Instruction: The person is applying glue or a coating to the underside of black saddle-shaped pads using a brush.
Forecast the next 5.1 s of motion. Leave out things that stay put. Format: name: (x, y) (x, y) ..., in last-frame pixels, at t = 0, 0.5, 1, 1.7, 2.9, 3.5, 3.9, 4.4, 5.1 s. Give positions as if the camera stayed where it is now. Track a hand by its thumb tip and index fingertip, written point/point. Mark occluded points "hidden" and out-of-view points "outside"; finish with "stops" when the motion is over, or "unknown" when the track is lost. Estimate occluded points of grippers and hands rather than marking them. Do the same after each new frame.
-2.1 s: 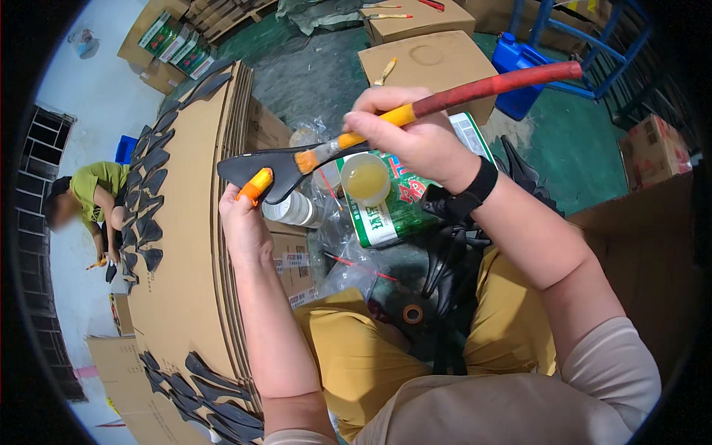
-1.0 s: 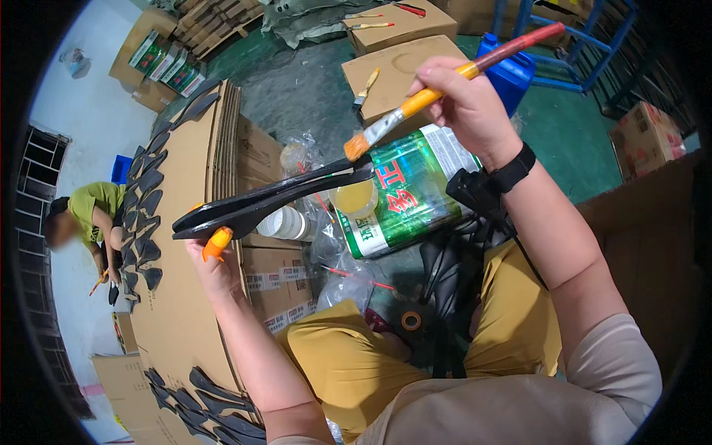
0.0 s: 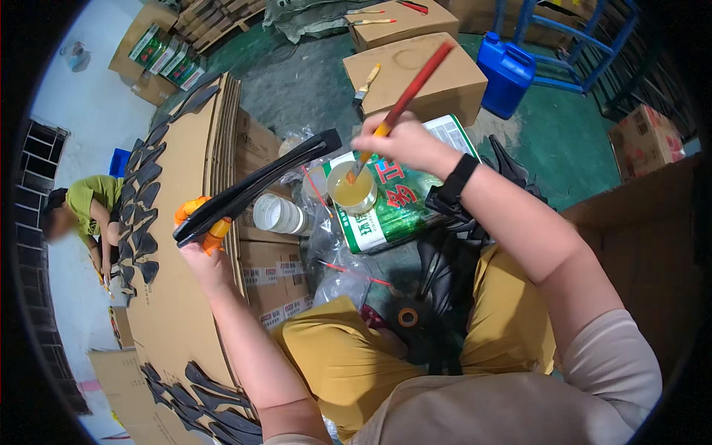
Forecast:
red and yellow glue brush: (394, 118) (378, 112) (397, 78) (437, 68) (468, 59) (468, 60) (519, 89) (419, 136) (509, 99)
black saddle-shaped pad: (250, 189) (252, 200) (293, 215) (316, 202) (308, 197) (312, 188) (271, 141) (367, 89) (458, 103)
left hand: (219, 226)/(198, 203) (237, 227)/(223, 214) (289, 233)/(282, 229) (306, 235)/(300, 233) (278, 229)/(266, 224) (280, 218)/(266, 205) (250, 184)/(234, 163) (332, 132)/(316, 113) (366, 184)/(333, 125)
right hand: (356, 146)/(368, 147) (355, 137)/(360, 138) (369, 86)/(367, 103) (404, 68)/(403, 86) (429, 65)/(430, 79) (432, 66)/(432, 80) (482, 51)/(455, 57) (376, 130)/(396, 123) (484, 106)/(494, 99)

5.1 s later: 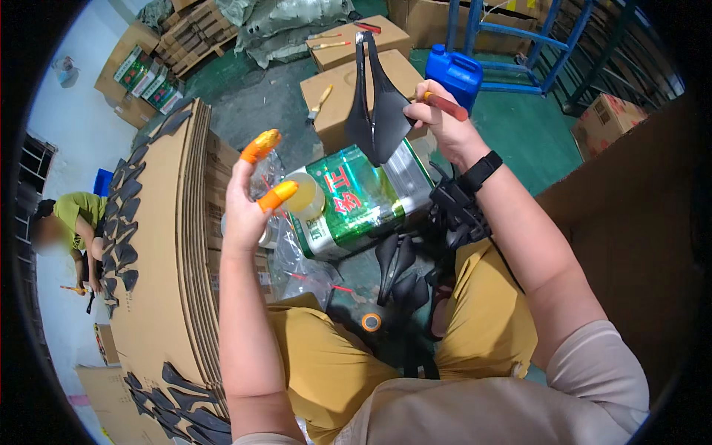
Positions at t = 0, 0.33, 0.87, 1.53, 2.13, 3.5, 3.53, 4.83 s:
red and yellow glue brush: (429, 100) (411, 142) (394, 168) (406, 170) (392, 95) (333, 158) (333, 157) (372, 158)
black saddle-shaped pad: (375, 109) (365, 160) (363, 183) (374, 184) (372, 184) (360, 198) stops
left hand: (296, 185)/(272, 139) (293, 214)/(282, 176) (344, 237)/(350, 216) (354, 225)/(363, 211) (359, 225)/(360, 212) (254, 212)/(251, 194) (252, 210)/(248, 192) (257, 198)/(258, 180)
right hand: (405, 110)/(416, 102) (390, 159)/(398, 144) (390, 179)/(394, 163) (402, 179)/(404, 160) (364, 89)/(354, 110) (308, 178)/(311, 179) (308, 174)/(312, 178) (351, 159)/(340, 161)

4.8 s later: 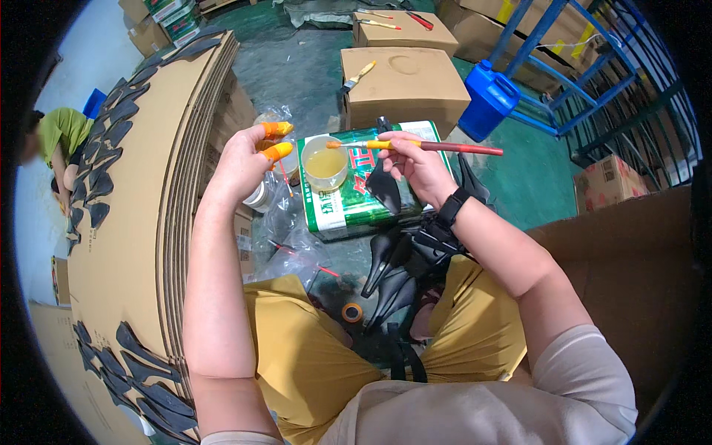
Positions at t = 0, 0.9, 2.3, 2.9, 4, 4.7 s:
red and yellow glue brush: (416, 146) (479, 161) (478, 190) (477, 167) (474, 165) (467, 164)
black saddle-shaped pad: (388, 180) (400, 172) stops
left hand: (282, 150)/(285, 131) (365, 215)/(371, 195) (363, 208)/(371, 192) (366, 207)/(374, 192) (364, 211)/(373, 192) (373, 205)/(377, 192)
right hand: (396, 139)/(380, 139) (455, 161)/(447, 161) (454, 195)/(450, 197) (453, 165)/(449, 169) (452, 168)/(451, 172) (446, 171)/(443, 176)

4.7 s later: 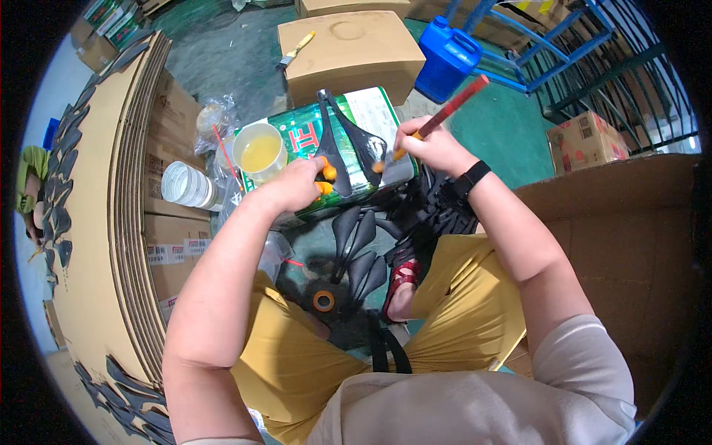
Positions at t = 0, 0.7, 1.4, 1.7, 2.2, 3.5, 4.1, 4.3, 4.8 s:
red and yellow glue brush: (424, 131) (396, 158) (400, 147) (386, 153) (374, 158) (403, 146) (472, 81) (510, 64) (489, 48)
left hand: (322, 189)/(326, 174) (263, 138)/(268, 111) (266, 140)/(272, 112) (269, 140)/(274, 113) (266, 141)/(269, 116) (257, 132)/(254, 108) (287, 99)/(287, 86) (316, 94)/(307, 83) (344, 85)/(333, 80)
right hand: (400, 141)/(398, 147) (369, 177)/(370, 181) (372, 162)/(371, 166) (355, 155)/(354, 157) (342, 165)/(343, 166) (374, 156)/(372, 159) (437, 68)/(424, 77) (489, 42)/(470, 46) (498, 45)/(482, 37)

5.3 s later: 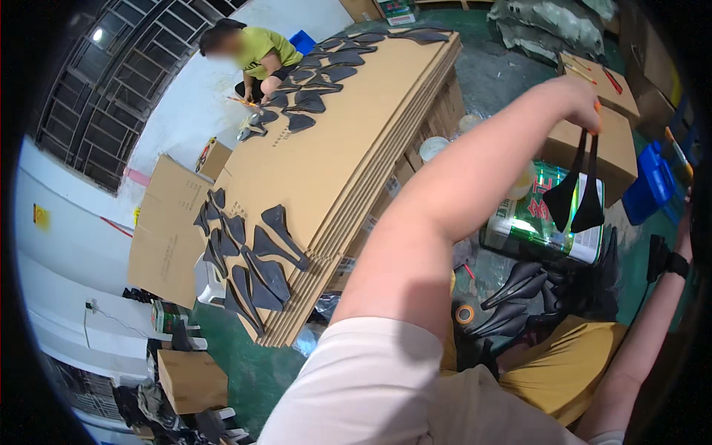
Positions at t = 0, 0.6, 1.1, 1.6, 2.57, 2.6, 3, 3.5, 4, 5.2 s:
red and yellow glue brush: (686, 169) (665, 142) (634, 111) (626, 108) (605, 99) (605, 100) (603, 100) (632, 123) (687, 194) (666, 209)
black saddle-shaped pad: (577, 189) (281, 83) (237, 181) (239, 196) stops
black saddle-shaped pad: (516, 284) (516, 284) (516, 284) (516, 284) (516, 284) (516, 284) (516, 284) (516, 284) (516, 284) (572, 248)
left hand: (592, 134)/(586, 116) (269, 134)/(275, 133) (259, 210)/(264, 209) (279, 219)/(279, 210) (253, 206)/(254, 201) (252, 206)/(253, 201) (245, 195)/(248, 190) (373, 121)/(386, 112) (496, 255)/(485, 257) (555, 237)/(554, 239)

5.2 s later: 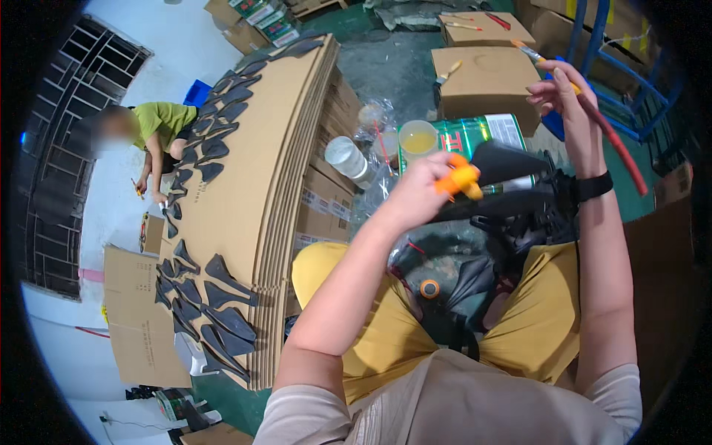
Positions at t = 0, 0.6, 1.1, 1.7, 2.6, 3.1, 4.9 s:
red and yellow glue brush: (582, 102) (505, 92) (474, 93) (464, 96) (440, 119) (447, 117) (434, 108)
black saddle-shaped pad: (495, 184) (420, 97) (423, 93) (436, 102) (406, 119) (410, 123) (363, 132)
left hand: (470, 181)/(473, 183) (351, 120)/(379, 111) (410, 132)/(405, 115) (432, 161)/(422, 140) (406, 136)/(391, 112) (407, 142)/(396, 122) (360, 142)/(352, 120)
right hand: (560, 69)/(539, 65) (474, 69)/(463, 74) (444, 80)/(454, 91) (430, 82)/(447, 89) (412, 101)/(421, 96) (413, 104)/(426, 103) (416, 124)/(428, 123)

